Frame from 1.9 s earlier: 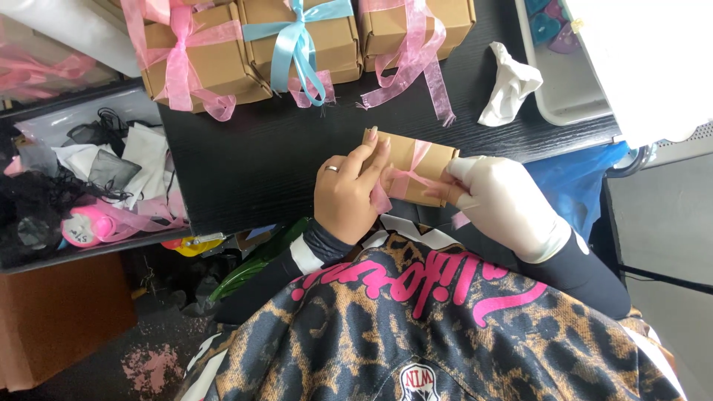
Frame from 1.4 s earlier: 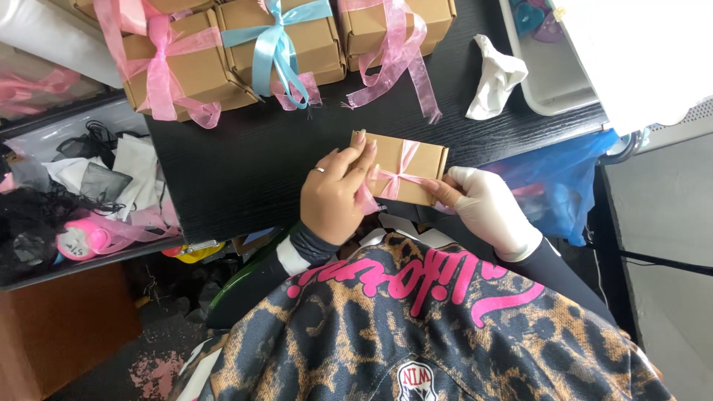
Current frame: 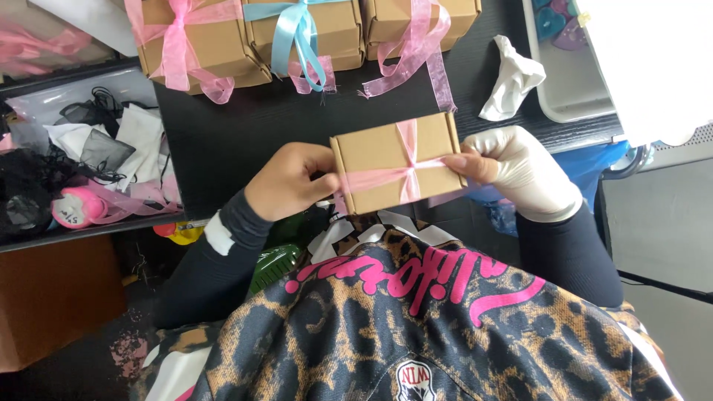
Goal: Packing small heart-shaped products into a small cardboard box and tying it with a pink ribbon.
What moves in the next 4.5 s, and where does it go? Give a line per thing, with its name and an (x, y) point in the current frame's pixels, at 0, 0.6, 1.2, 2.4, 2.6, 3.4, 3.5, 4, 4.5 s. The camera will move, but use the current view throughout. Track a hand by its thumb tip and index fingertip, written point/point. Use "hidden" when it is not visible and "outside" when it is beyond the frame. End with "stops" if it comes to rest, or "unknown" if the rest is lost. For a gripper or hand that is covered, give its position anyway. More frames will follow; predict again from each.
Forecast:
small cardboard box: (397, 164) (377, 163) (373, 182) (380, 157) (383, 157) (382, 148) (383, 147) (390, 156) (390, 156)
sheer pink ribbon: (410, 168) (390, 171) (382, 194) (393, 159) (392, 156) (408, 155) (410, 156) (393, 156) (393, 158)
left hand: (340, 187)/(350, 186) (314, 157)/(358, 149) (303, 164)/(357, 151) (352, 147)/(341, 120) (357, 146)/(345, 124) (417, 204)/(420, 169) (411, 201)/(412, 161) (294, 119)/(288, 92) (366, 160)/(353, 166)
right hand: (451, 163)/(471, 183) (444, 168)/(445, 175) (440, 195)/(413, 198) (421, 163)/(441, 175) (422, 154)/(417, 170) (425, 137)/(417, 159) (424, 136)/(421, 160) (432, 146)/(425, 166) (431, 147)/(426, 169)

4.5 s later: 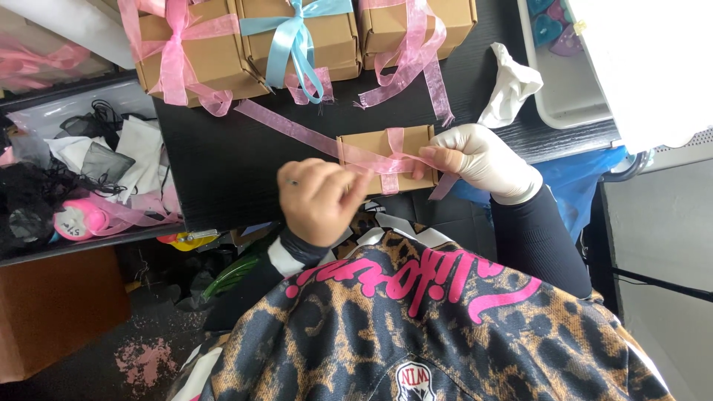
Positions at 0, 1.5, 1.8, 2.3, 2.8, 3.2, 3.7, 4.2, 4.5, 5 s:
small cardboard box: (387, 160) (386, 149) (387, 148) (386, 144) (392, 141) (390, 138) (397, 137) (400, 145) (394, 144) (401, 148)
sheer pink ribbon: (389, 163) (393, 156) (389, 156) (388, 152) (388, 146) (387, 144) (392, 142) (397, 155) (404, 162) (393, 158)
left hand: (362, 165)/(349, 171) (383, 161)/(396, 97) (375, 162)/(395, 98) (381, 154)/(392, 97) (374, 154)/(395, 97) (380, 150)/(398, 102) (382, 145)/(401, 103) (380, 155)/(413, 126) (387, 159)/(416, 133) (381, 152)/(426, 115)
right hand: (426, 150)/(422, 172) (401, 185)/(421, 182) (394, 192)/(405, 171) (391, 185)/(404, 172) (419, 215)/(423, 195) (402, 187)/(410, 171) (408, 199)/(419, 165) (422, 185)/(428, 177) (435, 176)/(442, 165) (451, 178)/(460, 171)

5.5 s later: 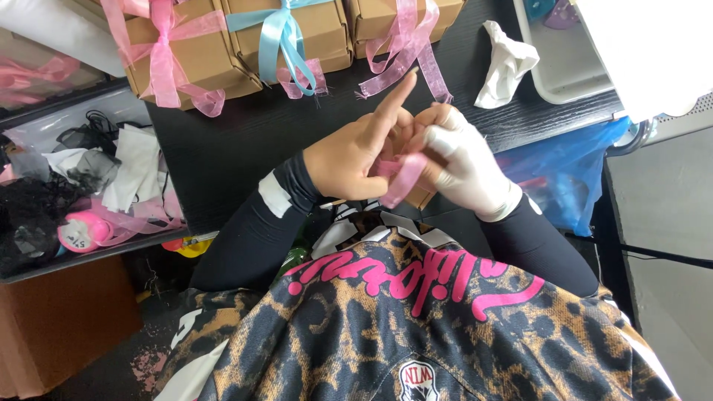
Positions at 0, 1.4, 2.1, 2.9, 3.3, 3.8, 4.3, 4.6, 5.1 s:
small cardboard box: (401, 167) (352, 166) (366, 167) stops
sheer pink ribbon: (401, 175) (360, 156) (376, 166) (369, 173) (368, 173) (375, 176) (380, 163) (377, 163) (371, 168)
left hand: (391, 180)/(405, 76) (353, 155)/(332, 151) (326, 174)/(317, 161) (343, 213)/(339, 188) (350, 210)/(346, 206) (367, 178)/(384, 168) (377, 174)/(379, 162) (371, 173)/(381, 145) (362, 172)/(374, 164)
right hand: (405, 173)/(411, 157) (432, 152)/(406, 149) (412, 142)/(415, 154) (403, 188)/(377, 173) (400, 182)/(384, 174) (399, 175)/(395, 169) (398, 154)/(399, 147) (408, 144)/(397, 156) (397, 160)/(401, 152)

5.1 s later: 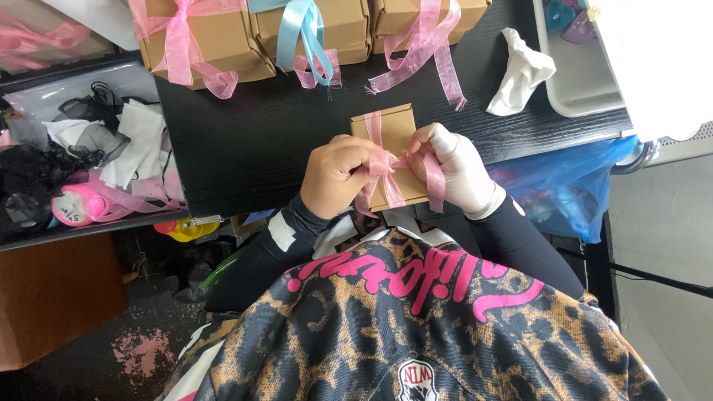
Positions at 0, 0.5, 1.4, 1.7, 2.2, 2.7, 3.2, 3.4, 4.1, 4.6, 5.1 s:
small cardboard box: (389, 157) (389, 157) (389, 157) (389, 157) (399, 162) (402, 162) (397, 160) (392, 157) (383, 143) (386, 147) (394, 161)
sheer pink ribbon: (383, 165) (397, 158) (394, 168) (394, 177) (411, 172) (413, 171) (412, 168) (399, 171) (402, 157) (404, 158) (405, 176)
left hand: (374, 168)/(387, 161) (387, 174)/(381, 160) (392, 181)/(377, 177) (387, 181)/(379, 176) (393, 182)/(398, 175) (397, 181)/(399, 171) (395, 180)/(398, 172) (398, 180)/(394, 172) (389, 169)/(387, 162) (395, 173)/(393, 165) (398, 190)/(390, 177)
right hand: (410, 159)/(414, 151) (401, 157)/(400, 156) (406, 162)/(403, 162) (462, 122)/(427, 125) (462, 113)/(436, 119) (464, 135)/(443, 135) (437, 145)/(428, 110) (410, 171)/(408, 129) (419, 177)/(426, 155) (419, 167)/(432, 162) (426, 178)/(406, 169)

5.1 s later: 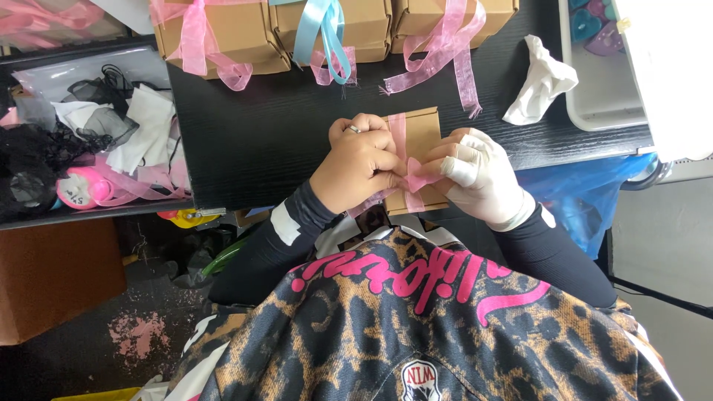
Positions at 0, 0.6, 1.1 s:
right hand: (435, 178)/(417, 168) (414, 173)/(433, 171) (428, 182)/(422, 174)

